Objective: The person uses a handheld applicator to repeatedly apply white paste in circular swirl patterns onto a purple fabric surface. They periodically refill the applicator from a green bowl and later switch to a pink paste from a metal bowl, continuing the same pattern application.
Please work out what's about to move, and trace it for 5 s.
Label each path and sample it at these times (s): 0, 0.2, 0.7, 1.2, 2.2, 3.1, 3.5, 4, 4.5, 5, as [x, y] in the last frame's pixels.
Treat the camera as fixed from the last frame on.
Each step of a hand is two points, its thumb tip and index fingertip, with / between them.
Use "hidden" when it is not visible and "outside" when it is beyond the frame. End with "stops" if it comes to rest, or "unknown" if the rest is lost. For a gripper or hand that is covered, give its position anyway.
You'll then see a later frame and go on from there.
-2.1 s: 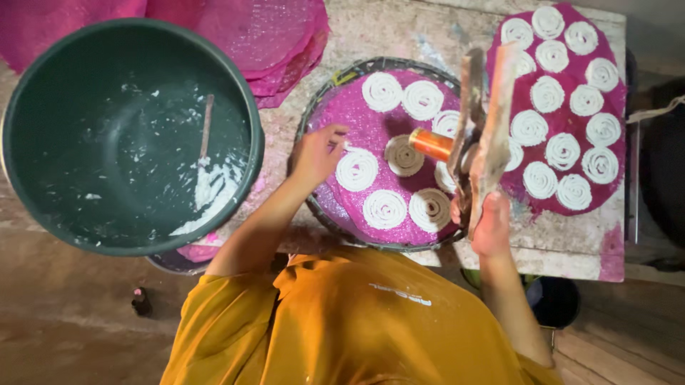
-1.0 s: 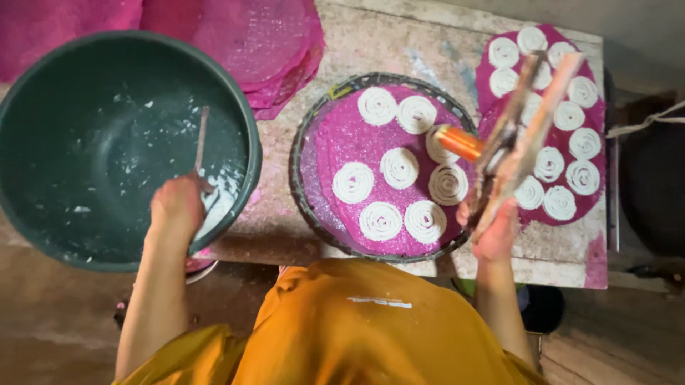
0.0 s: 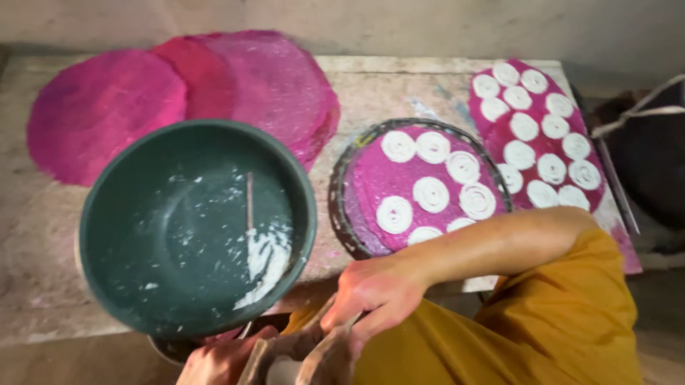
wooden dough press with orange nozzle: [300, 361] [209, 323] [84, 329] [33, 360] [44, 336] [114, 296] [122, 290] [117, 292] [2, 284] [13, 250]
flat wooden spatula stick: [250, 219] [250, 219] [250, 219] [263, 277] [250, 315] [177, 289] [190, 288] [187, 283] [158, 302] [187, 260]
left hand: [251, 355]/[266, 327] [207, 347]/[211, 318] [139, 338]/[99, 326] [86, 352]/[45, 353] [87, 323]/[39, 327] [145, 313]/[107, 285] [133, 298]/[109, 277] [122, 293]/[83, 262] [49, 289]/[19, 276] [67, 262]/outside
right hand: [359, 352]/[339, 340] [311, 323]/[311, 297] [220, 240]/[207, 239] [282, 261]/[283, 256] [265, 319]/[259, 315] [195, 304]/[167, 302] [184, 313]/[178, 309] [179, 312]/[172, 302] [167, 320]/[125, 308] [206, 283]/[183, 266]

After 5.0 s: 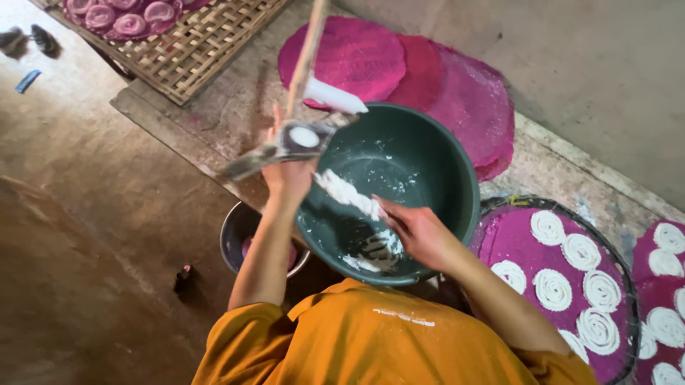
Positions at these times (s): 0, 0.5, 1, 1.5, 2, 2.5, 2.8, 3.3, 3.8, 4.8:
wooden dough press with orange nozzle: [302, 120] [467, 231] [557, 311] [584, 273] outside outside [634, 272] [633, 281] [583, 271] [605, 252]
flat wooden spatula stick: [362, 201] [373, 194] [383, 188] stops
round dark woven tray: [548, 291] [548, 291] [548, 291] [548, 291] [526, 267] [525, 273] [542, 261] [548, 267] stops
round purple mesh mat with white swirls: [553, 291] [553, 291] [553, 291] [553, 291] [539, 271] [531, 278] [541, 269] [548, 272] stops
left hand: [318, 148]/[279, 113] [418, 269]/[439, 252] [501, 313]/[506, 298] [527, 277]/[539, 240] [476, 197]/[484, 181] [481, 240]/[468, 212] [490, 265]/[471, 223] [574, 225]/[623, 217] [526, 197]/[548, 202] [536, 178]/[558, 186]
right hand: [388, 225]/[379, 202] [535, 231]/[508, 171] [553, 356]/[588, 335] [615, 359]/[560, 287] [656, 354]/[610, 310] [661, 350]/[611, 298] [652, 344]/[595, 303] [665, 359]/[590, 346] [609, 333]/[582, 347] [620, 313]/[578, 327]

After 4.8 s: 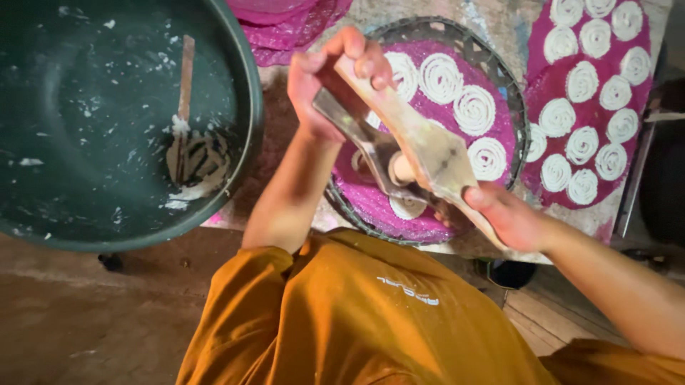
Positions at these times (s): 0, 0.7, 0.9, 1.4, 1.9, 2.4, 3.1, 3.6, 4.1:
wooden dough press with orange nozzle: [417, 158] [419, 158] [448, 132] [456, 113] [479, 156] [490, 174] outside outside outside
left hand: [315, 55]/[351, 57] [321, 49]/[351, 56] [362, 21]/[396, 26] [391, 123]/[402, 98] [355, 137]/[359, 122] [332, 172]/[350, 152] [314, 203]/[322, 181] [333, 156]/[323, 144] [337, 147]/[329, 128]
right hand: [472, 191]/[442, 208] [473, 185]/[446, 211] [495, 174]/[465, 190] [512, 161]/[468, 157] [508, 225]/[470, 186] [517, 243]/[471, 198] [280, 39]/outside [493, 118]/[499, 111] [500, 121]/[507, 122]

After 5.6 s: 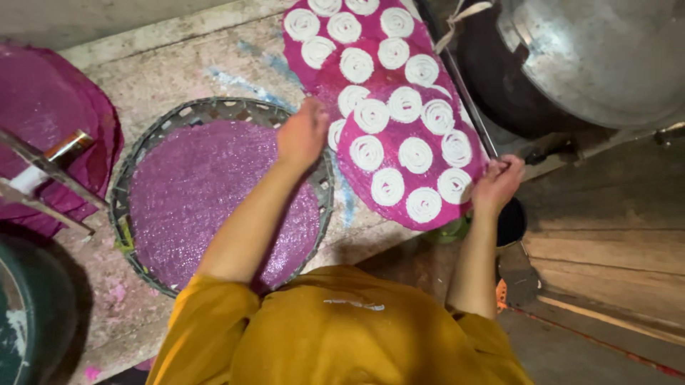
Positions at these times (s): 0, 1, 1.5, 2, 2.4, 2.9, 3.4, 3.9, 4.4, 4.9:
wooden dough press with orange nozzle: [34, 176] [38, 172] [36, 293] [121, 268] [117, 253] [89, 259] [101, 248] [118, 248] [71, 243] [96, 227]
round purple mesh mat with white swirls: [412, 156] [361, 188] stops
left hand: [325, 115]/[318, 107] [86, 336]/[78, 326] outside [16, 269]/[21, 241] outside/[16, 236] outside outside/[3, 212] outside/[23, 213] outside [77, 234]/[86, 213]
right hand: [497, 157]/[502, 156] [62, 208]/[65, 150] [124, 307]/[129, 306] [223, 253]/[250, 272] [203, 246]/[239, 246] [192, 246]/[232, 258] [200, 240]/[243, 253] [216, 240]/[248, 253] [169, 235]/[206, 238] [150, 243]/[180, 230]

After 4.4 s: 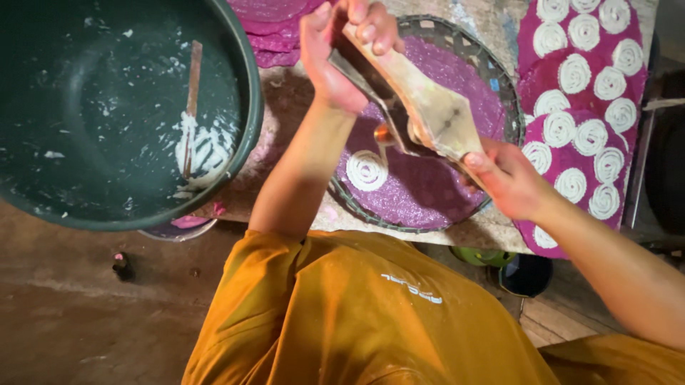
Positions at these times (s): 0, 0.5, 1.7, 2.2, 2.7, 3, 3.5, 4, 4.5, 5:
wooden dough press with orange nozzle: [430, 120] [412, 111] [524, 159] [525, 160] [522, 158] [526, 153] [429, 136] [397, 104] [420, 90] [430, 83]
left hand: [321, 5]/[354, 21] [336, 102]/[345, 86] [378, 196]/[385, 174] [379, 198]/[386, 177] [376, 195]/[375, 169] [211, 145]/[226, 114] [318, 40]/[388, 12] [282, 30]/[316, 52] [291, 6]/[332, 30] outside/[340, 13]
right hand: [470, 152]/[455, 167] [460, 152]/[432, 147] [553, 222]/[501, 191] [551, 219]/[503, 188] [547, 220]/[499, 186] [549, 213]/[505, 183] [477, 155]/[454, 180] [432, 125]/[423, 126] [455, 111]/[458, 127] [468, 104]/[462, 119]

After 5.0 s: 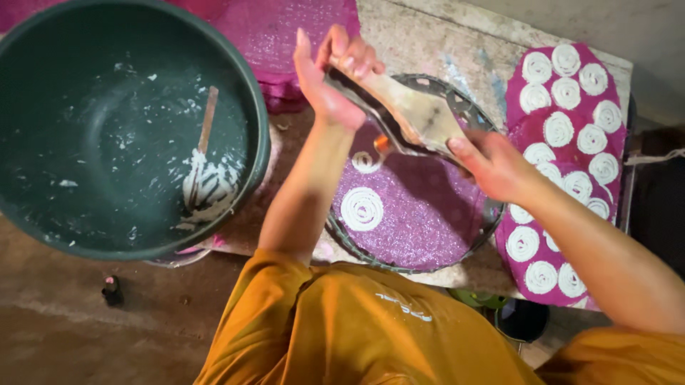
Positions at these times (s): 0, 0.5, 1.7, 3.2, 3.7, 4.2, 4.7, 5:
wooden dough press with orange nozzle: [417, 121] [425, 122] [401, 96] [535, 189] [505, 175] [256, 380] outside outside
flat wooden spatula stick: [203, 147] [203, 147] [203, 147] [203, 147] [203, 147] [203, 147] [203, 147] [188, 160]
left hand: [297, 35]/[335, 58] [308, 37]/[340, 60] [339, 86]/[350, 70] [369, 190]/[368, 162] [389, 200]/[388, 157] [254, 360]/[283, 325] outside/[47, 304] [7, 264]/[21, 248]
right hand: [453, 142]/[451, 154] [457, 141]/[461, 159] [435, 119]/[430, 129] [555, 241]/[511, 213] [505, 238]/[497, 211] outside/[316, 342] [79, 224]/[80, 238] [80, 162]/[42, 144]

